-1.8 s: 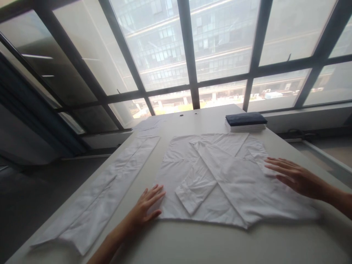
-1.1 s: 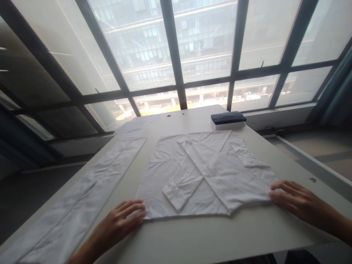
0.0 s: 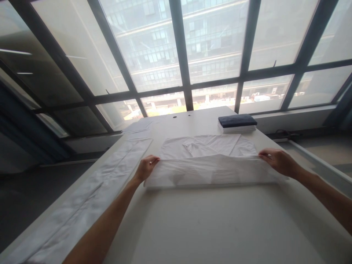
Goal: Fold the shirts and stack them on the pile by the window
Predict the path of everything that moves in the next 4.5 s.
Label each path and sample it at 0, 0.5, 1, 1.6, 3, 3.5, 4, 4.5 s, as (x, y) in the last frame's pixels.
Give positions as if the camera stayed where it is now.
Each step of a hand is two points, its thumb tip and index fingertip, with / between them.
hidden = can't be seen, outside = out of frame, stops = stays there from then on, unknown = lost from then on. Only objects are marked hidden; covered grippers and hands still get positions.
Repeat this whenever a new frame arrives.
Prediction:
left hand: (160, 159)/(160, 162) (163, 164)/(163, 165) (185, 178)/(188, 167) (196, 175)/(200, 164) (201, 175)/(198, 163) (169, 178)/(164, 168) (193, 170)/(192, 159) (210, 176)/(210, 164)
right hand: (260, 156)/(260, 157) (255, 159)/(255, 161) (248, 158)/(245, 157) (199, 189)/(193, 174) (214, 171)/(211, 161) (214, 172)/(211, 162) (213, 173)/(209, 162) (217, 173)/(212, 161)

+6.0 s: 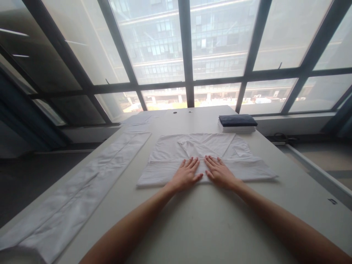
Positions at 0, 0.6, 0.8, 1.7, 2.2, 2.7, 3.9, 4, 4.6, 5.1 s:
white shirt: (205, 158) (205, 158) (205, 158) (205, 158) (205, 158) (205, 158) (203, 173) (203, 174) (205, 173) (205, 179)
left hand: (202, 174)/(200, 161) (159, 177)/(154, 166) (173, 168)/(168, 157) (200, 172)/(199, 161) (195, 173)/(194, 160) (194, 175)/(194, 162) (160, 145)/(160, 142) (160, 145)/(161, 142) (156, 141)/(156, 139) (147, 160)/(149, 160)
right hand: (206, 171)/(204, 159) (207, 171)/(204, 160) (206, 172)/(203, 160) (241, 169)/(234, 157) (220, 172)/(215, 160) (218, 175)/(213, 163) (228, 141)/(226, 138) (227, 141)/(225, 139) (231, 138)/(230, 138) (240, 148)/(239, 151)

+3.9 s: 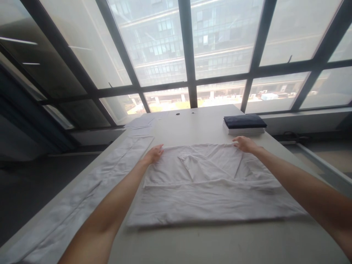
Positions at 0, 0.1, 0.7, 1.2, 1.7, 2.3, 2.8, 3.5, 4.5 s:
white shirt: (209, 182) (209, 183) (211, 182) (212, 189) (211, 190) (213, 187) stops
left hand: (163, 150)/(164, 146) (163, 150)/(165, 146) (159, 146)/(159, 144) (150, 168)/(151, 169) (151, 184)/(156, 185) (203, 170)/(204, 160) (176, 169)/(177, 160) (157, 170)/(159, 162) (189, 167)/(185, 160)
right hand: (235, 144)/(233, 141) (234, 145)/(231, 142) (238, 141)/(237, 142) (250, 154)/(248, 156) (254, 166)/(251, 170) (213, 166)/(211, 157) stops

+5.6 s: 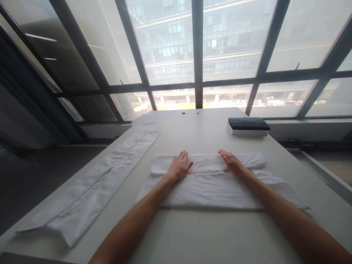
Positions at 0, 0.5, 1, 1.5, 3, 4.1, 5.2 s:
left hand: (193, 163)/(189, 153) (199, 171)/(198, 158) (169, 178)/(172, 172) (157, 168)/(156, 171) (188, 166)/(193, 159) (199, 171)/(202, 160) (169, 144)/(169, 141)
right hand: (221, 156)/(216, 153) (220, 159)/(217, 154) (229, 165)/(227, 163) (248, 162)/(249, 165) unknown

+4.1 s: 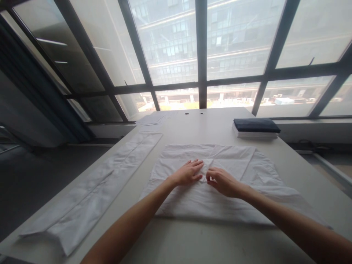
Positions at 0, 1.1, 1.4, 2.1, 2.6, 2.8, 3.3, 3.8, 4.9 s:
white shirt: (218, 183) (215, 183) (214, 183) (216, 192) stops
left hand: (202, 177)/(206, 164) (171, 146)/(172, 143) (168, 146)/(170, 145) (155, 165)/(159, 164) (183, 164)/(190, 159) (213, 166)/(214, 157) (215, 169)/(214, 159) (204, 168)/(204, 159) (219, 166)/(216, 157)
right hand: (209, 182)/(208, 183) (244, 147)/(242, 145) (247, 150)/(243, 148) (267, 165)/(263, 166) (246, 158)/(238, 156) (217, 160)/(213, 153) (238, 163)/(239, 155) (245, 164)/(247, 156) (245, 163)/(247, 156)

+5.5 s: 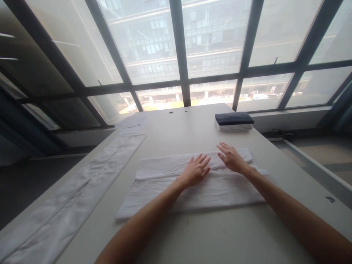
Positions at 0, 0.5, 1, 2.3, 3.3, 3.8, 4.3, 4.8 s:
white shirt: (198, 182) (198, 182) (198, 182) (198, 182) (198, 182) (198, 182) (191, 183) (190, 184)
left hand: (209, 168)/(211, 159) (209, 167)/(210, 168) (213, 174)/(215, 165) stops
right hand: (219, 155)/(216, 147) (211, 173)/(206, 156) (240, 142)/(224, 140) (239, 147)/(229, 144) (224, 160)/(219, 153) (265, 164)/(255, 154) (258, 167)/(257, 168) (246, 158)/(245, 153)

